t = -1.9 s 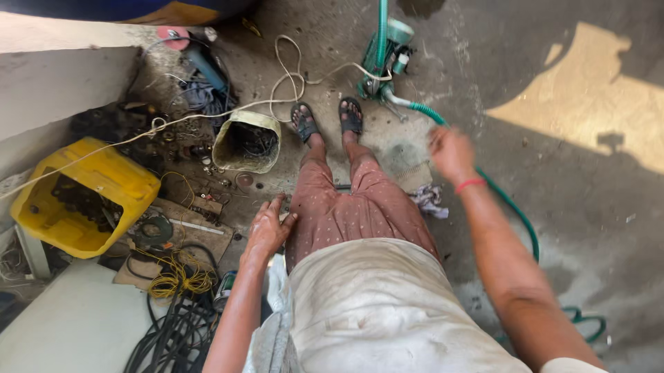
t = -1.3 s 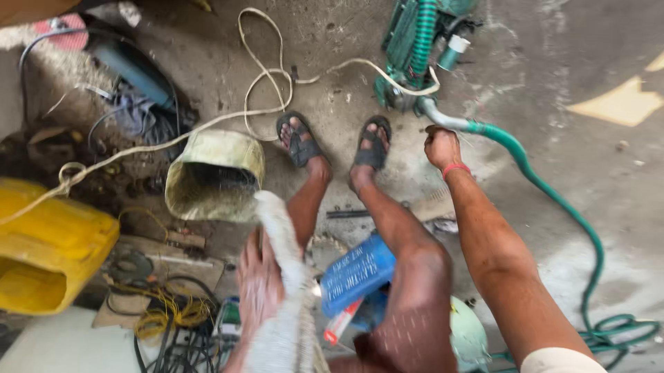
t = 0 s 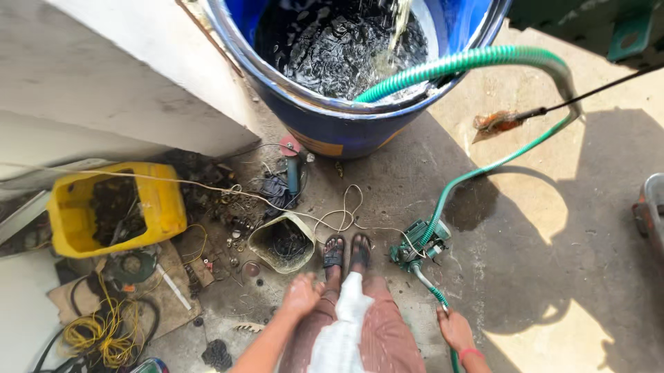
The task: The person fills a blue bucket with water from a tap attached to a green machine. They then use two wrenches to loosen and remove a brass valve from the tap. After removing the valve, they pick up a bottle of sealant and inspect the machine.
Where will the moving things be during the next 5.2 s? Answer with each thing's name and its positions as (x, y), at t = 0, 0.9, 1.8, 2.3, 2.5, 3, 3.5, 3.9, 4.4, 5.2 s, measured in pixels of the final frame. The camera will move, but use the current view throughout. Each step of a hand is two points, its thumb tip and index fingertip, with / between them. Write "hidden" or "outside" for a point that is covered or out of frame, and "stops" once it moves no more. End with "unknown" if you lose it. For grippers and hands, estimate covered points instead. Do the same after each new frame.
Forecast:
steel open-ended wrench: (444, 309) (420, 163) outside outside outside outside outside outside outside outside
left hand: (323, 282)/(313, 275) (284, 144)/(283, 135) (353, 29)/(349, 26) (352, 29)/(348, 27) (351, 30)/(348, 24) (349, 27)/(347, 24) (353, 27)/(349, 23) (353, 20)/(355, 31) (348, 23)/(347, 24) (359, 22)/(356, 22)
right hand: (435, 305)/(440, 316) (416, 135)/(410, 150) outside outside outside outside outside outside outside outside

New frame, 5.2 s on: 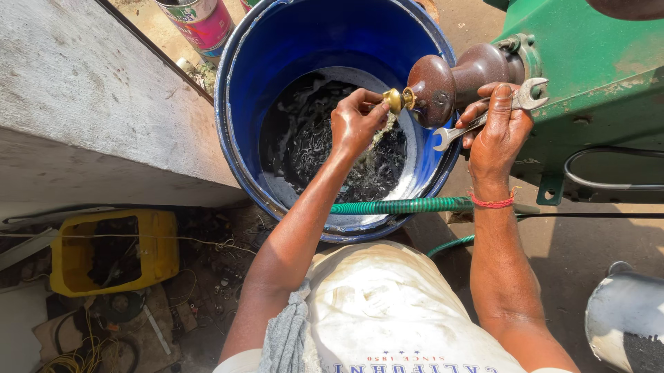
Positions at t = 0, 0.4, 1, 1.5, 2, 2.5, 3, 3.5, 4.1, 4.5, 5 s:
steel open-ended wrench: (490, 114) (489, 123) (489, 120) (396, 54) (405, 127) (384, 55) (399, 135) (416, 57) (400, 139) (481, 72) (401, 61)
right hand: (506, 86)/(486, 94) (505, 95)/(485, 101) (507, 93)/(485, 101) (396, 6)/(386, 32) (409, 121)/(399, 128) (369, 16)/(370, 49) (391, 135)/(389, 142) (425, 13)/(413, 52) (399, 152)/(400, 155) (517, 44)/(481, 70) (398, 6)/(393, 35)

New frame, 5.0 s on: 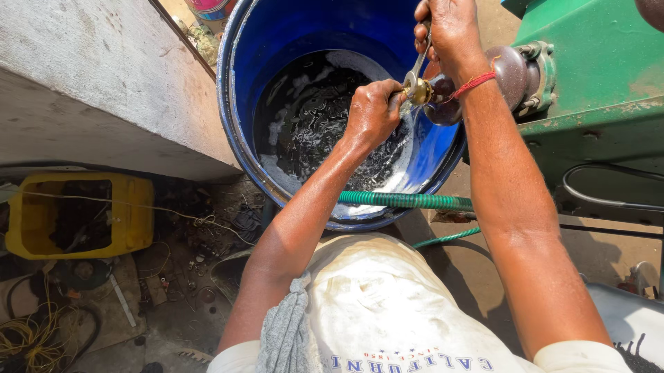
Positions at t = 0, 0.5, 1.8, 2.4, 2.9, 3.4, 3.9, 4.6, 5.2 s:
steel open-ended wrench: (424, 47) (409, 52) (412, 54) (428, 144) (528, 112) (441, 50) (402, 46) (456, 121) (415, 64)
right hand: outside/(420, 18) outside/(398, 26) outside/(405, 28) (414, 153)/(419, 142) (564, 112)/(543, 103) outside/(441, 25) outside/(392, 22) (473, 109)/(461, 110) (423, 1)/(410, 27)

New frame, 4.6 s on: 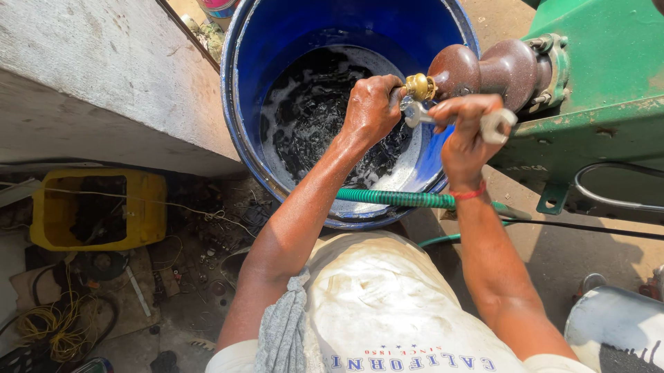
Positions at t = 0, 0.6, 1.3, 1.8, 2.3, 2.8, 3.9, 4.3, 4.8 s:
steel open-ended wrench: (456, 118) (416, 59) (437, 48) (438, 85) (452, 43) (433, 56) (414, 48) (419, 133) (415, 49)
right hand: (474, 105)/(462, 106) outside/(411, 22) outside/(437, 16) (441, 47)/(431, 65) outside/(444, 16) (434, 7)/(419, 38) outside/(408, 21) (405, 155)/(412, 148) outside/(410, 25)

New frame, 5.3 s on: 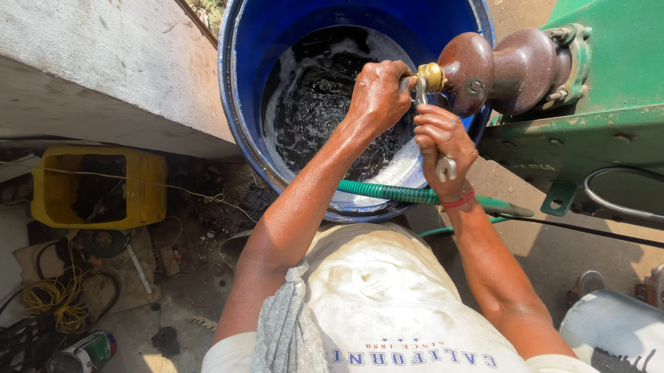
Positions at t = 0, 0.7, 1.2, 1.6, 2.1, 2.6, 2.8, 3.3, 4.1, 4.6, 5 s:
steel open-ended wrench: (432, 126) (446, 35) (484, 53) (448, 34) (490, 45) (446, 29) (431, 114) (454, 4) (422, 19) (445, 130) (429, 21)
right hand: (420, 144)/(423, 137) outside/(427, 15) (515, 15)/(473, 37) outside/(429, 21) outside/(482, 23) outside/(434, 11) (411, 125)/(417, 119) outside outside (445, 130)/(439, 131) outside

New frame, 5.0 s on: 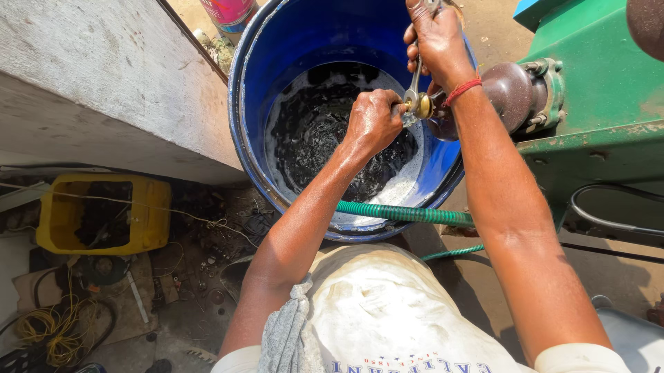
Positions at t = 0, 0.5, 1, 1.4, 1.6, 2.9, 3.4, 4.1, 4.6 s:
steel open-ended wrench: (419, 57) (425, 145) (418, 63) (437, 130) (427, 152) (425, 59) (426, 143) (439, 79) (452, 55)
right hand: outside/(412, 38) (420, 157)/(421, 157) (413, 14)/(409, 43) (430, 105)/(424, 116) (422, 157)/(424, 154) outside/(419, 36) (423, 151)/(423, 152) (448, 38)/(429, 62) outside/(452, 26)

